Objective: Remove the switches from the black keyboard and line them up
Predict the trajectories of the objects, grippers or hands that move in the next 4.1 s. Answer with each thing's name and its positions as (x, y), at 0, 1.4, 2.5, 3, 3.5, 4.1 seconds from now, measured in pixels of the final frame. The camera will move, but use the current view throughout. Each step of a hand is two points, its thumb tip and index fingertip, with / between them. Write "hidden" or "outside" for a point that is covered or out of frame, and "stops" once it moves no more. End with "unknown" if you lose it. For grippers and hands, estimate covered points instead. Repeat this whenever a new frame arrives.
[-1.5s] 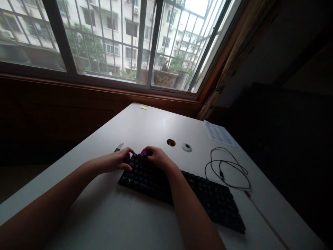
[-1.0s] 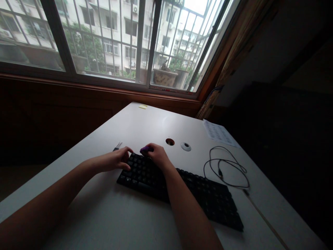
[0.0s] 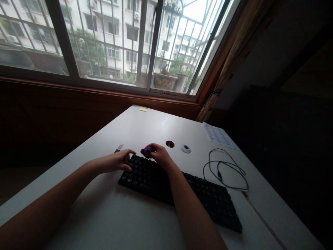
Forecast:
purple cleaning putty: (147, 151) (152, 154) stops
right hand: (145, 153)/(145, 151) (149, 155)/(149, 154) (150, 156)/(150, 154) (151, 161)/(149, 158) (150, 158)/(151, 155) (150, 157)/(151, 155)

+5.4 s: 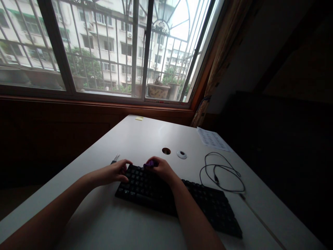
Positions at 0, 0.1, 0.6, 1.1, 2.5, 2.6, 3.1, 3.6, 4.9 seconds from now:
purple cleaning putty: (150, 165) (150, 166) (150, 166) (150, 166) (154, 167) (155, 166) (155, 166) (160, 168) (160, 166)
right hand: (147, 168)/(146, 165) (147, 170)/(145, 167) (147, 170)/(146, 167) (147, 170)/(146, 167) (152, 170)/(151, 168) (153, 168)/(152, 166) (152, 169)/(152, 167) (157, 172)/(156, 168) (158, 170)/(158, 168)

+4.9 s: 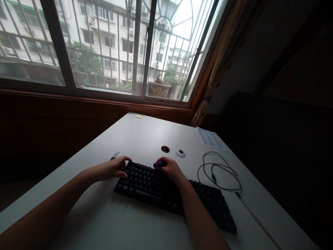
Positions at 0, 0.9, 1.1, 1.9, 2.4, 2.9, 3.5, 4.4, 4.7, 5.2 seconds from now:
purple cleaning putty: (159, 164) (156, 164) (160, 162) (162, 167) (162, 168) (165, 166) (166, 170) (166, 169) (169, 166) (169, 166)
right hand: (156, 167)/(156, 165) (156, 167)/(155, 168) (157, 164)/(158, 165) (160, 169)/(159, 169) (160, 171)/(158, 169) (162, 168)/(162, 168) (167, 173)/(161, 171) (165, 172)/(162, 170) (166, 167)/(165, 166) (167, 167)/(165, 166)

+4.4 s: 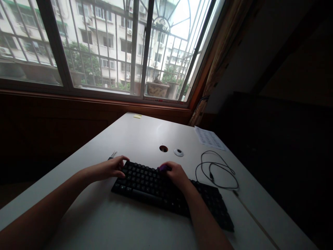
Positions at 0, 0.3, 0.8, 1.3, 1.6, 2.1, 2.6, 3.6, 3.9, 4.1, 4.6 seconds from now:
purple cleaning putty: (164, 168) (167, 165) (167, 165) (168, 170) (171, 167) (171, 167) (172, 170) (174, 170) (175, 169) (174, 171) (179, 167)
right hand: (163, 171)/(160, 169) (164, 166)/(163, 165) (165, 167)/(163, 165) (167, 173)/(164, 171) (168, 168)/(167, 167) (167, 169)/(167, 168) (169, 174)/(168, 172) (172, 173)/(170, 173) (171, 171)/(171, 170) (171, 175)/(170, 173) (175, 169)/(175, 168)

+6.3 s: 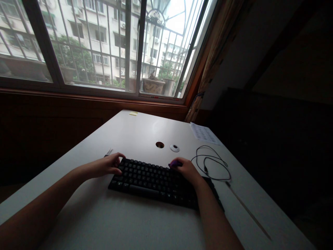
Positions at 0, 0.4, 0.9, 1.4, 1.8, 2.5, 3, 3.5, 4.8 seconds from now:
purple cleaning putty: (174, 165) (173, 164) (190, 182) (188, 175) (173, 168) (174, 167) (178, 166) (179, 165) (184, 167)
right hand: (172, 166)/(171, 166) (177, 165)/(172, 164) (200, 183)/(190, 176) (196, 173)/(189, 167) (177, 170)/(170, 168) (174, 169)/(170, 167) (176, 168)/(174, 164) (177, 166)/(175, 164) (183, 169)/(180, 166)

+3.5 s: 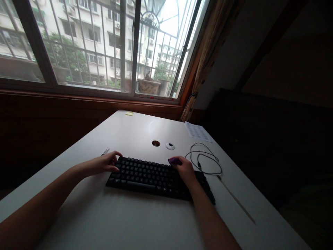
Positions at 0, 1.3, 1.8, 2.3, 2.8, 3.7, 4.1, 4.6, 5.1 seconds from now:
purple cleaning putty: (174, 162) (179, 163) (181, 163) (182, 165) (182, 166) (188, 164) (190, 168) (189, 166) (187, 164)
right hand: (172, 163)/(170, 161) (178, 165)/(175, 163) (180, 164)/(177, 163) (182, 167)/(178, 165) (182, 168)/(177, 165) (188, 166)/(184, 163) (190, 170)/(185, 167) (189, 167)/(184, 164) (188, 166)/(184, 163)

